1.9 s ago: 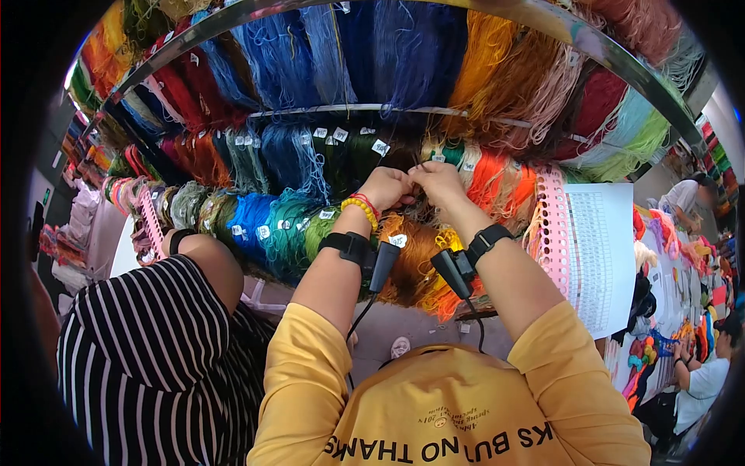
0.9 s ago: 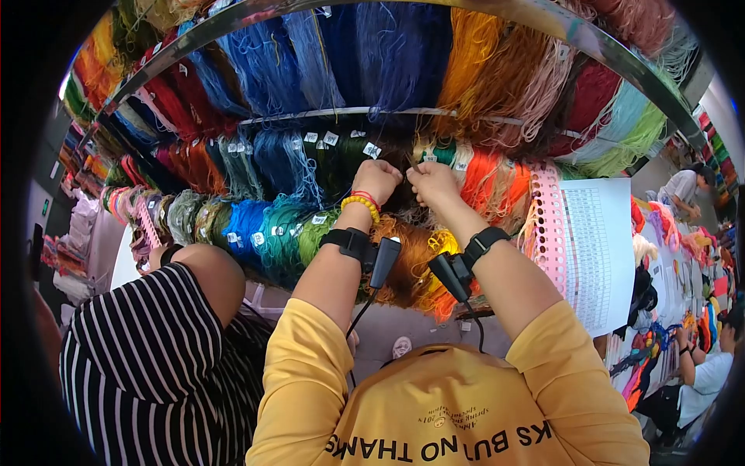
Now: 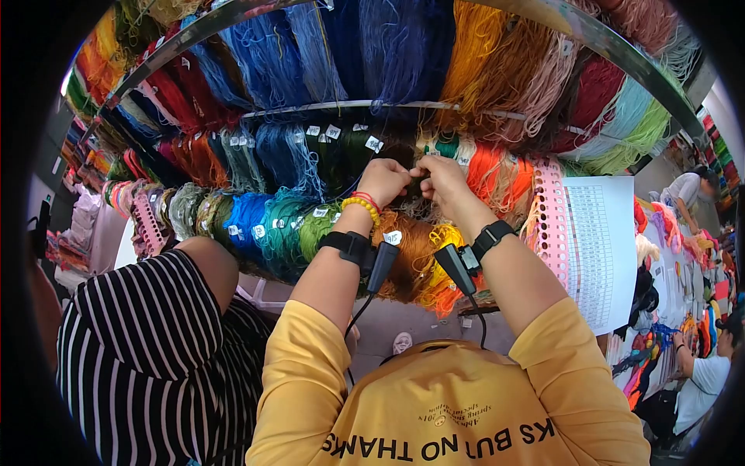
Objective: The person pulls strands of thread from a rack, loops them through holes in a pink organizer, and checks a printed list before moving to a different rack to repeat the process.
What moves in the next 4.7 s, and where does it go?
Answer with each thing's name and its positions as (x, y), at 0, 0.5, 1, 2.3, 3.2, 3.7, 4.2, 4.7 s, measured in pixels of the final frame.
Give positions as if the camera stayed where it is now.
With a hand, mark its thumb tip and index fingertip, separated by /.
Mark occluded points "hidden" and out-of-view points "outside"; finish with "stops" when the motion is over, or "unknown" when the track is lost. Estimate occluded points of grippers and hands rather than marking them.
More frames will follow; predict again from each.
dark brown thread strands: (413, 178) (415, 164) (408, 159) (413, 159) (421, 190) (458, 267) (465, 289) (450, 298)
left hand: (409, 175)/(406, 179) (409, 168)/(400, 165) (399, 175)/(394, 178) (412, 143)/(422, 150) (406, 131)/(416, 135) (403, 130)/(412, 130) (400, 122)/(406, 131) (395, 124)/(397, 128)
right hand: (421, 161)/(418, 169) (422, 164)/(422, 174) (413, 168)/(416, 177) (412, 168)/(410, 176) (451, 230)/(449, 229) (486, 356)/(486, 348) (513, 388)/(510, 387) (521, 412)/(517, 412)

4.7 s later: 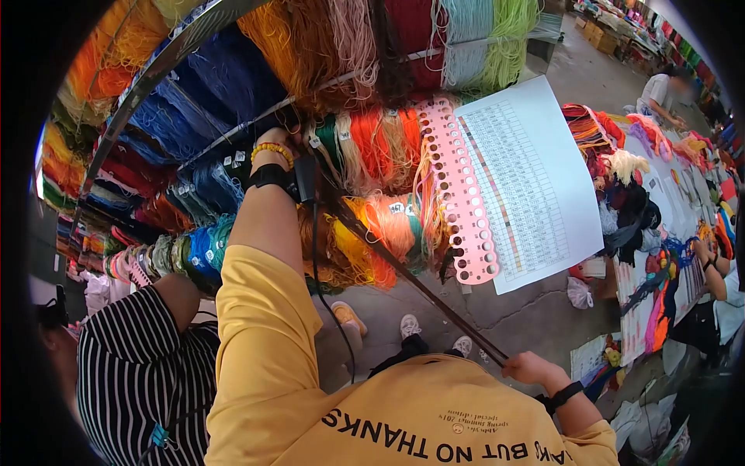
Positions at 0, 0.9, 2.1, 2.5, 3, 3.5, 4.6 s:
dark brown thread strands: (398, 268) (535, 310) (482, 300) (514, 313) (513, 344) (508, 324) (469, 318)
left hand: (291, 128)/(293, 130) (292, 179)/(290, 174) (421, 331)/(432, 339) (514, 333)/(505, 336) (518, 338)/(509, 339) (456, 277)/(462, 276) (452, 262)/(460, 255)
right hand: (508, 372)/(505, 373) (548, 330)/(551, 328) (551, 316)/(545, 326) (544, 320)/(542, 304) (526, 338)/(529, 331) (524, 282)/(523, 287) (460, 265)/(469, 260)

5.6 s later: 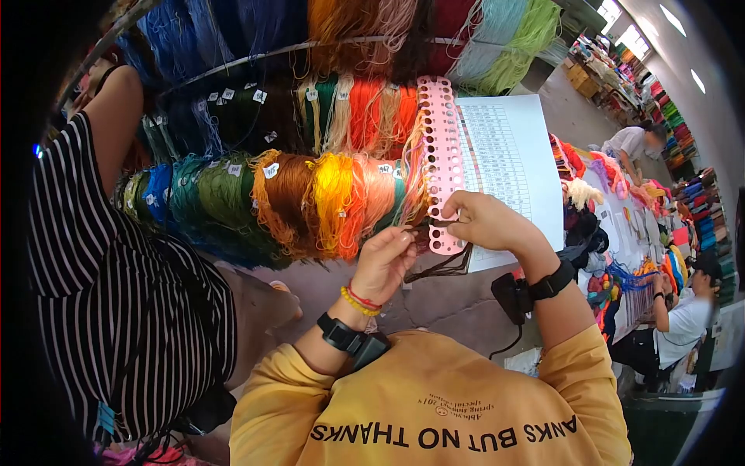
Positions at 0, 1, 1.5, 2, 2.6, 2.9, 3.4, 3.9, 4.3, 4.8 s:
dark brown thread strands: (448, 259) (439, 244) (430, 234) (415, 243) (364, 275) (435, 246) (424, 237) hidden hidden hidden
pink thread organizer: (442, 163) (471, 174) (471, 175) (465, 171) (458, 172) (461, 171) (474, 163) (476, 168) stops
left hand: (403, 236)/(409, 233) (428, 237)/(439, 227) (430, 242)/(443, 237) (370, 246)/(391, 248) (296, 322)/(294, 321) (429, 236)/(430, 226) (422, 219)/(423, 218) (453, 239)/(455, 249) (448, 241)/(450, 252) (454, 250)/(456, 249)
right hand: (455, 228)/(453, 214) (453, 261)/(455, 250) (461, 253)/(457, 218) (456, 253)/(449, 212) (466, 246)/(455, 211) (467, 244)/(455, 210) (465, 244)/(456, 208) (528, 233)/(532, 204) (522, 250)/(522, 226) (517, 256)/(515, 223)

